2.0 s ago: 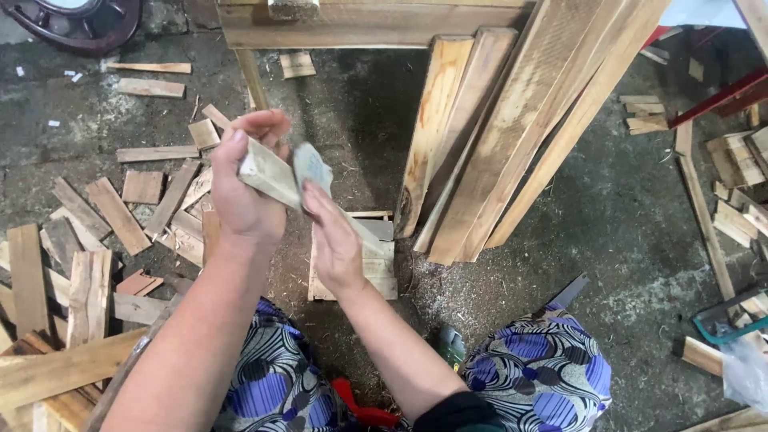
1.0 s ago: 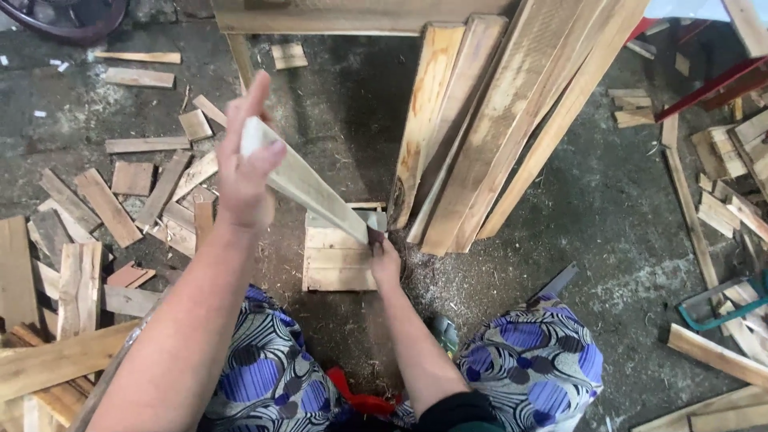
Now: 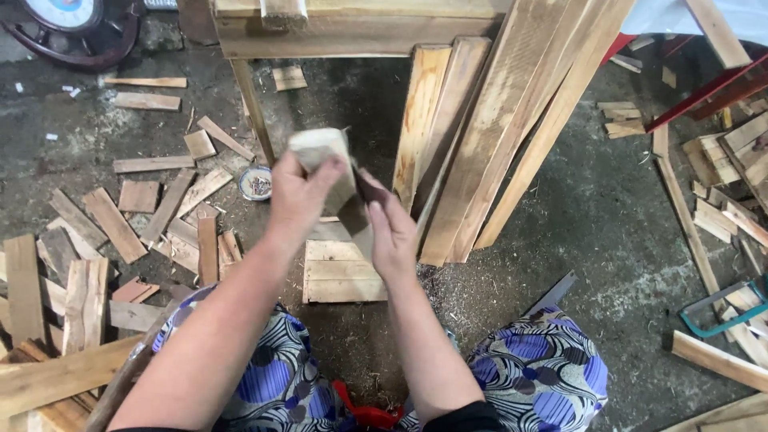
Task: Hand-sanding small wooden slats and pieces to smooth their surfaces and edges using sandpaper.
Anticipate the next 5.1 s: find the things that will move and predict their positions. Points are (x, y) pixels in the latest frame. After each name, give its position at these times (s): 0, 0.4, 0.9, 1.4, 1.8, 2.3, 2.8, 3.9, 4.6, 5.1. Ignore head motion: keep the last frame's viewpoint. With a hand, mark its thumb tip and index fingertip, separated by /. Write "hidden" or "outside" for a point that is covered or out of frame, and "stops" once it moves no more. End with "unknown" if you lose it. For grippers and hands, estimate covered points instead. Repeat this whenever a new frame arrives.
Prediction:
pale wooden slat: (340, 192) (354, 189) (389, 189) (466, 179) (514, 193) (508, 185) (513, 182) stops
pale wooden slat: (283, 12) (283, 12) (283, 12) (283, 12) (283, 12) (283, 12) (283, 12) (283, 12) outside (197, 207)
dark red sandpaper sheet: (367, 190) (385, 238) (376, 269) (417, 260) (467, 254) (478, 242) (492, 240) (312, 72) (351, 176) (465, 268)
left hand: (341, 169)/(328, 160) (367, 185)/(349, 157) (390, 221)/(378, 210) (441, 229)/(439, 174) (387, 266)/(380, 242) (364, 258)/(360, 232) (364, 256)/(360, 232) (364, 255)/(362, 229) (303, 168)/(304, 162) (88, 138)/(148, 126)
right hand: (372, 199)/(362, 175) (386, 250)/(384, 239) (392, 239)/(396, 216) (425, 223)/(427, 212) (485, 230)/(485, 228) (481, 216)/(481, 217) (494, 213)/(496, 213) outside/(313, 43) (346, 104)/(359, 109) (439, 242)/(450, 248)

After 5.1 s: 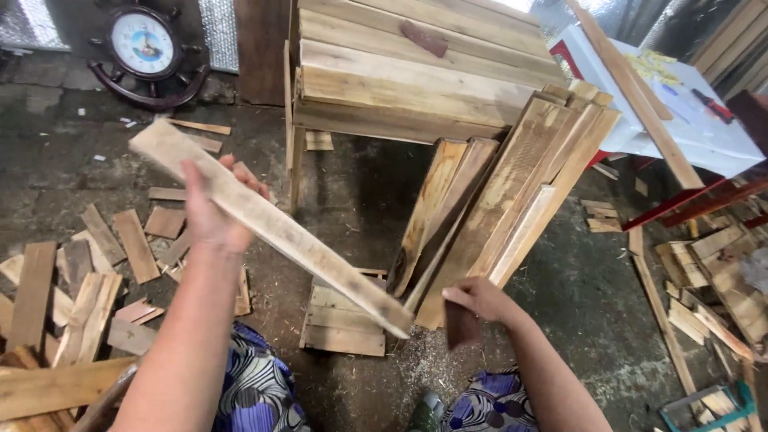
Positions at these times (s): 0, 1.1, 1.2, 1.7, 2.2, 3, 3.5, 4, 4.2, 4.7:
pale wooden slat: (274, 228) (313, 224) (317, 231) (297, 210) (302, 224) (306, 231) (313, 241) (320, 238) (316, 226) (309, 219)
dark red sandpaper sheet: (462, 322) (326, 241) (335, 274) (309, 210) (323, 253) (327, 208) (346, 278) (349, 303) (339, 289) (340, 250)
left hand: (183, 164)/(228, 161) (289, 194)/(290, 163) (282, 190)/(283, 164) (292, 194)/(300, 168) (294, 190)/(291, 166) (300, 205)/(306, 184) (294, 208)/(311, 197) (296, 195)/(298, 168) (288, 181)/(293, 161) (297, 183)/(284, 169)
right hand: (441, 294)/(449, 302) (315, 258)/(309, 246) (335, 273)/(323, 284) (300, 234)/(293, 233) (324, 253)/(309, 264) (326, 224)/(326, 252) (340, 261)/(341, 279) (353, 292)/(349, 295) (341, 275)/(339, 297) (334, 258)/(328, 273)

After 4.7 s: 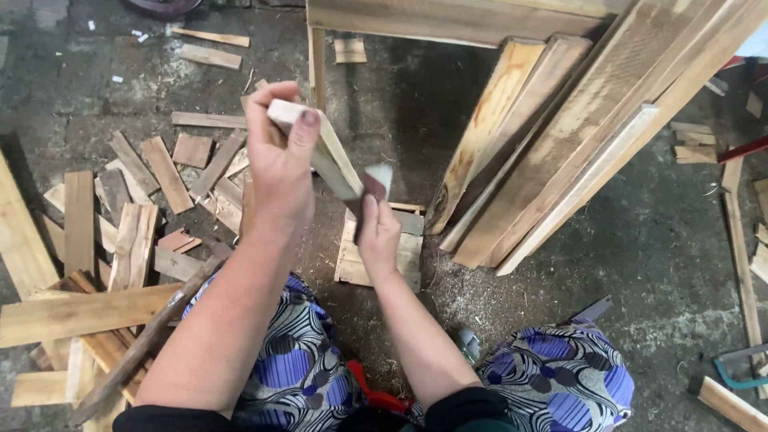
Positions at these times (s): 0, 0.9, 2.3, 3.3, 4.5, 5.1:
pale wooden slat: (330, 162) (358, 180) (323, 174) (343, 168) (344, 179) (342, 183)
dark red sandpaper sheet: (374, 190) (396, 225) (343, 139) (375, 177) (425, 253) (386, 205)
left hand: (313, 113)/(296, 92) (351, 134)/(370, 104) (260, 102)/(311, 90) (290, 100)/(314, 90) (281, 85)/(262, 102) (284, 100)/(293, 102)
right hand: (368, 199)/(361, 216) (393, 205)/(390, 216) (335, 193)/(334, 150) (363, 196)/(358, 168) (423, 270)/(417, 242) (377, 228)/(371, 201)

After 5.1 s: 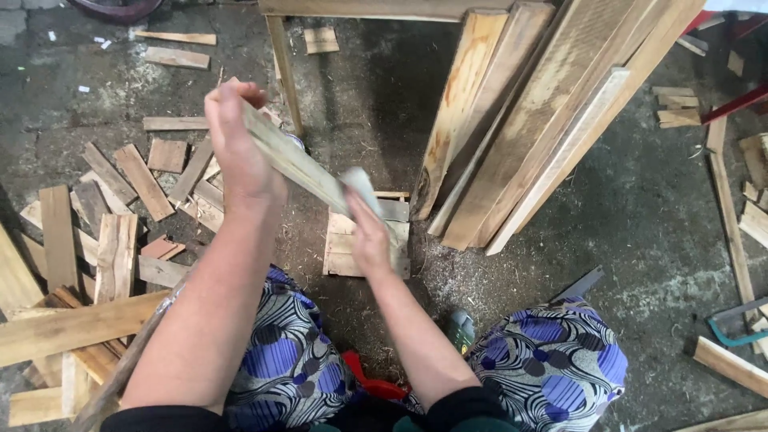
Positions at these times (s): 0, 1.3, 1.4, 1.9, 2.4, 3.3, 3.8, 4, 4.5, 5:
pale wooden slat: (306, 172) (320, 152) (313, 156) (342, 171) (330, 175) (432, 186) (548, 183) (536, 191) (521, 187) (533, 186)
dark red sandpaper sheet: (360, 192) (331, 119) (324, 113) (397, 214) (372, 216) (383, 321) stops
yellowish knotted plank: (460, 108) (460, 108) (460, 108) (460, 108) (460, 108) (460, 108) (460, 108) (460, 108) (457, 114) (446, 128)
left hand: (232, 89)/(246, 92) (298, 104)/(295, 103) (300, 103)/(296, 105) (301, 96)/(295, 101) (286, 98)/(290, 82) (456, 246)/(453, 181) (408, 262)/(405, 225) (424, 254)/(416, 220) (467, 140)/(430, 101) (452, 129)/(443, 124)
right hand: (356, 216)/(347, 190) (348, 173)/(342, 140) (339, 174)/(330, 136) (396, 231)/(393, 218) (379, 238)/(365, 223) (413, 214)/(436, 194) (565, 163)/(581, 159) (554, 159)/(579, 162) (538, 145)/(570, 150) (538, 154)/(583, 145)

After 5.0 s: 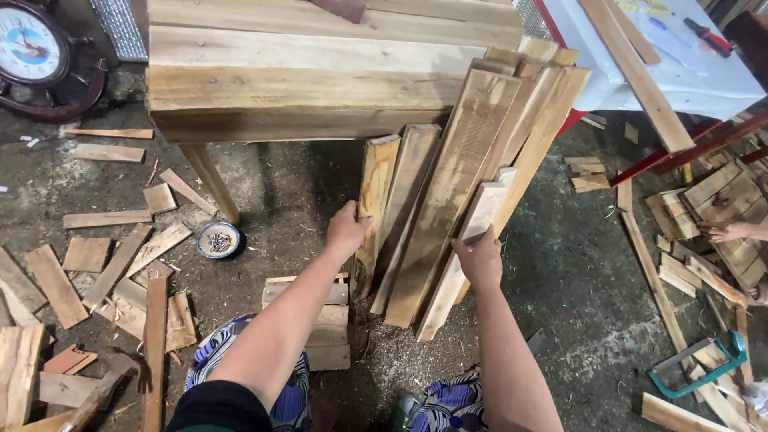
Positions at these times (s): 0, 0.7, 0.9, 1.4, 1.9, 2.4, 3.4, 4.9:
dark red sandpaper sheet: (315, 422) (315, 422) (315, 422) (300, 425) (286, 428) (421, 332) (400, 320) (406, 325)
yellowish knotted plank: (373, 214) (399, 201) stops
left hand: (373, 219)/(366, 213) (379, 242)/(367, 211) (357, 262)/(356, 237) (264, 313)/(265, 272) (271, 347)/(266, 311) outside outside outside
right hand: (452, 240)/(492, 228) (467, 251)/(514, 230) (458, 240)/(479, 219) outside/(304, 381) (284, 425)/(291, 416) (420, 321)/(408, 300) (405, 307)/(400, 304) (413, 314)/(412, 310)

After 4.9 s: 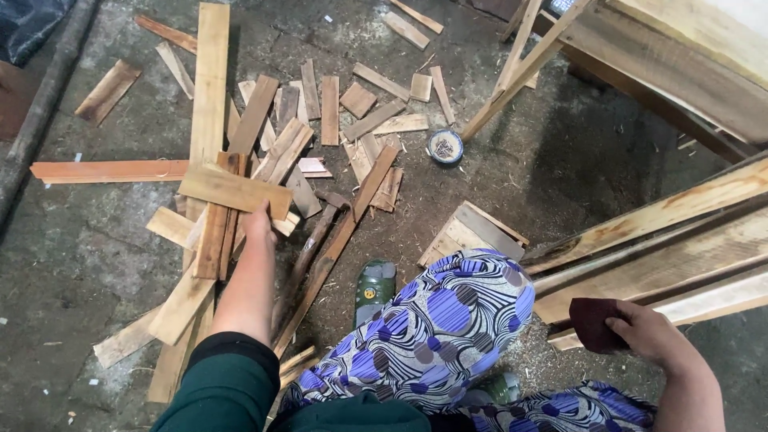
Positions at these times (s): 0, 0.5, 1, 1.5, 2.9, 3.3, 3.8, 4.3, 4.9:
dark red sandpaper sheet: (596, 324) (598, 324) (612, 330) (632, 344) outside (766, 343) (728, 315) (725, 175) (722, 11)
short wide tan board: (236, 192) (279, 203) (284, 207) (328, 227) (328, 227) (328, 227) hidden hidden hidden
left hand: (267, 199)/(264, 204) (277, 237)/(266, 229) (301, 245)/(285, 232) outside/(695, 422) (648, 340)/(642, 334) (677, 325)/(663, 302) (650, 303)/(649, 304) (695, 97)/outside (629, 5)/(622, 5)
right hand: (611, 321)/(605, 317) (612, 320)/(602, 315) (615, 318)/(603, 310) (611, 322)/(604, 316) (701, 356)/(678, 331) (672, 335)/(650, 319) (642, 327)/(638, 293) (620, 317)/(613, 299) (593, 333)/(587, 310)

